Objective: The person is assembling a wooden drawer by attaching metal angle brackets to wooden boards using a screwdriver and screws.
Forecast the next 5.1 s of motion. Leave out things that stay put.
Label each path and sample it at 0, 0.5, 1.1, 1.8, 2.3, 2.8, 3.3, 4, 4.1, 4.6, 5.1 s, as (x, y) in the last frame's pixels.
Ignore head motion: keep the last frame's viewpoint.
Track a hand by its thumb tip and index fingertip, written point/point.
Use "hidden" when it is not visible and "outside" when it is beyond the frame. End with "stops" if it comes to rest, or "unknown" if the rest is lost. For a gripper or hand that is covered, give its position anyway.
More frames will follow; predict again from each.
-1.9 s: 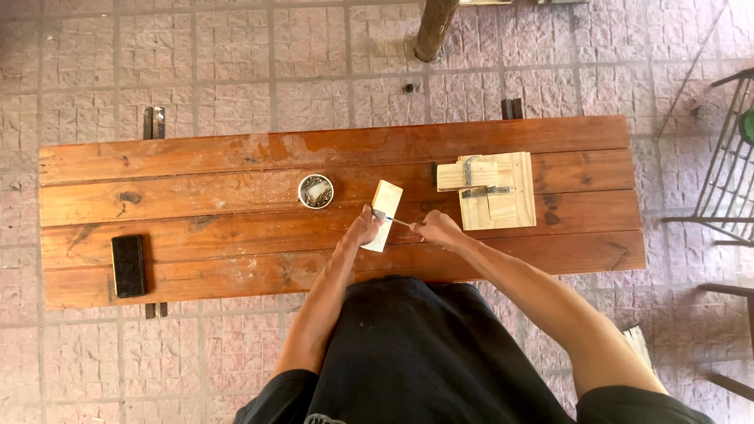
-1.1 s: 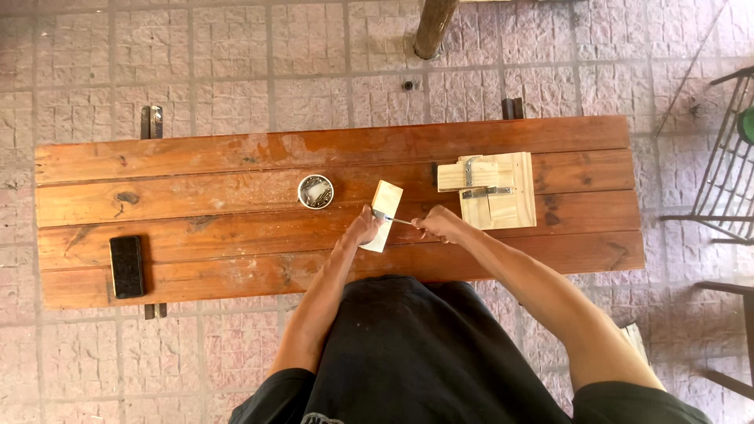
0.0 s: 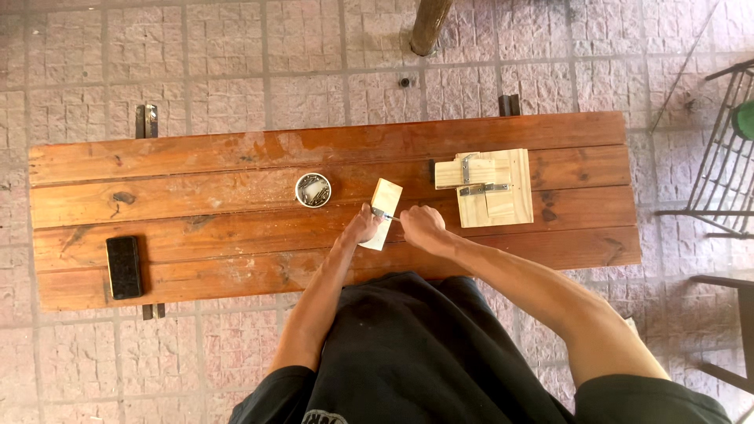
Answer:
black-handled screwdriver: (408, 221) (406, 222) (401, 213) (433, 218) (434, 230) stops
left hand: (382, 218)/(373, 214) (383, 218)/(374, 214) (382, 217)/(373, 215) (383, 218)/(372, 214) (379, 226)/(377, 220) (382, 220)/(380, 207) (382, 220)/(379, 207) (301, 206)/(299, 200) (293, 206)/(290, 199) (302, 200)/(301, 195) (303, 204)/(301, 200)
right hand: (410, 232)/(413, 231) (406, 234)/(409, 236) (401, 212)/(403, 222) (429, 225)/(433, 233) (432, 243)/(443, 236) (430, 245)/(441, 236) (429, 245)/(442, 237) (364, 240)/(369, 237) (358, 243)/(363, 241) (357, 249)/(361, 250) (361, 248)/(364, 250)

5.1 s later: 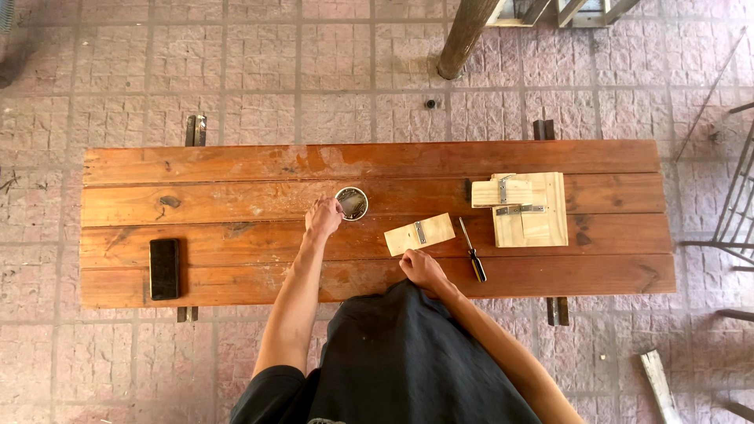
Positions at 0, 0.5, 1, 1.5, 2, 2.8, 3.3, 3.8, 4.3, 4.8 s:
black-handled screwdriver: (471, 250) (471, 250) (471, 250) (471, 250) (471, 250) (469, 242) (472, 250) (474, 250) (466, 228) (440, 225)
left hand: (342, 216)/(340, 212) (353, 222)/(341, 218) (350, 225)/(348, 221) (349, 222)/(347, 221) (351, 226)/(349, 223) (390, 230)/(390, 226) (420, 231)/(422, 229) (417, 233)/(422, 229) (419, 233)/(424, 227) (411, 226)/(412, 223)
right hand: (401, 262)/(403, 264) (403, 263)/(406, 264) (405, 264)/(408, 266) (406, 264)/(409, 264) (406, 263)/(409, 265) (456, 247)/(463, 246) (470, 261)/(480, 254) (474, 262)/(482, 256) (467, 235)/(467, 226) (446, 230)/(448, 227)

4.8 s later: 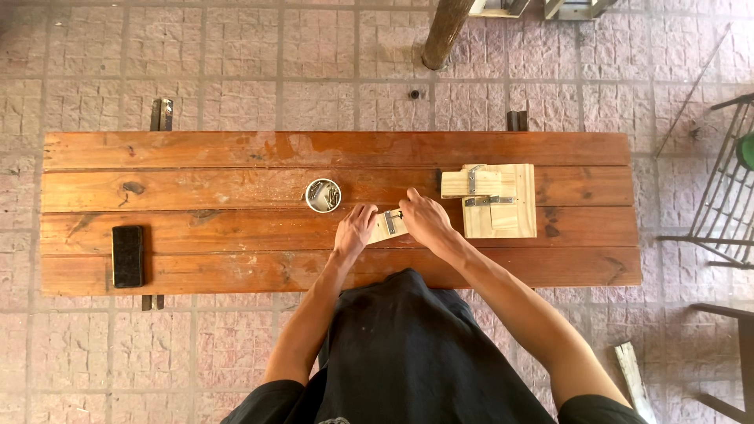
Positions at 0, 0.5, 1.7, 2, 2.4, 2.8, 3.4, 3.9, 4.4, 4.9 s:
black-handled screwdriver: (402, 214) (390, 202) (393, 208) (395, 211) (393, 206) (394, 210) (396, 211) (394, 209) (394, 204) (391, 201)
left hand: (376, 216)/(377, 212) (389, 193)/(391, 189) (402, 208)/(397, 201) (402, 213)/(404, 211) (402, 208)/(395, 201) (397, 200)/(400, 203) (399, 201)/(407, 197) (396, 204)/(398, 203) (405, 206)/(406, 199) (403, 206)/(395, 196)
right hand: (409, 219)/(411, 217) (408, 215)/(403, 211) (390, 217)/(398, 208) (388, 222)/(392, 205) (391, 216)/(399, 213) (387, 219)/(397, 214) (388, 218)/(397, 216) (383, 218)/(392, 212) (391, 211)/(399, 210) (386, 206)/(393, 208)

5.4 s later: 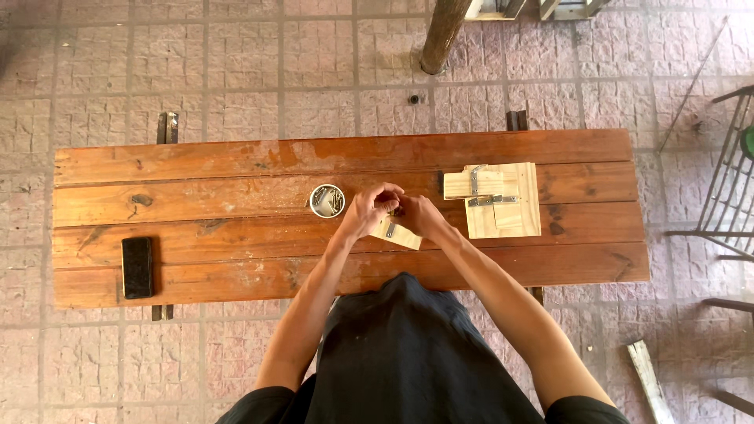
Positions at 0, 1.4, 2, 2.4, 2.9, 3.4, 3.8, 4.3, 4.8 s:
small wooden board with metal bracket: (394, 231) (387, 217) (381, 215) stops
black-handled screwdriver: (396, 210) (409, 218) (409, 220) stops
left hand: (399, 203)/(401, 191) (388, 234)/(371, 212) (385, 218)/(372, 212) stops
right hand: (385, 220)/(397, 212) (424, 226)/(420, 223) (424, 228)/(423, 227) (416, 227)/(421, 237) (419, 240)/(418, 227) (409, 235)/(416, 235) (412, 223)/(414, 237) (410, 227)/(421, 224) (414, 232)/(418, 233)

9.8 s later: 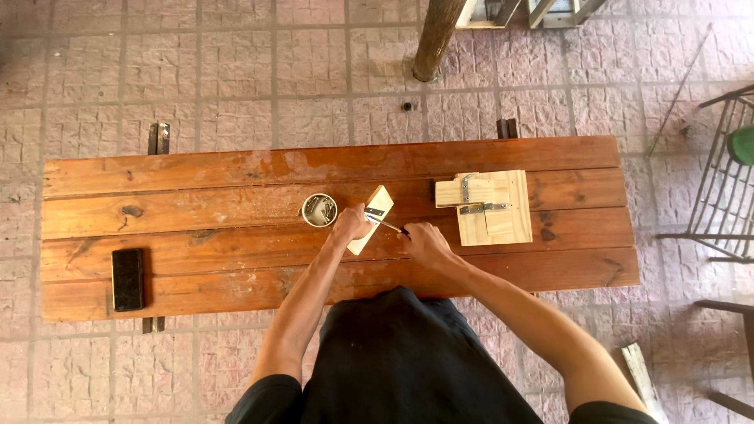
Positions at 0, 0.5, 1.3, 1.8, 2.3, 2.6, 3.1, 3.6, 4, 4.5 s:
right hand: (398, 237)/(410, 245) (396, 243)/(407, 246) (399, 231)/(413, 230) (401, 243)/(407, 235) (411, 236)/(408, 230) (401, 236)/(404, 235) (399, 230)/(408, 239) (393, 228)/(405, 235) (399, 228)/(405, 240) (400, 231)/(410, 228)

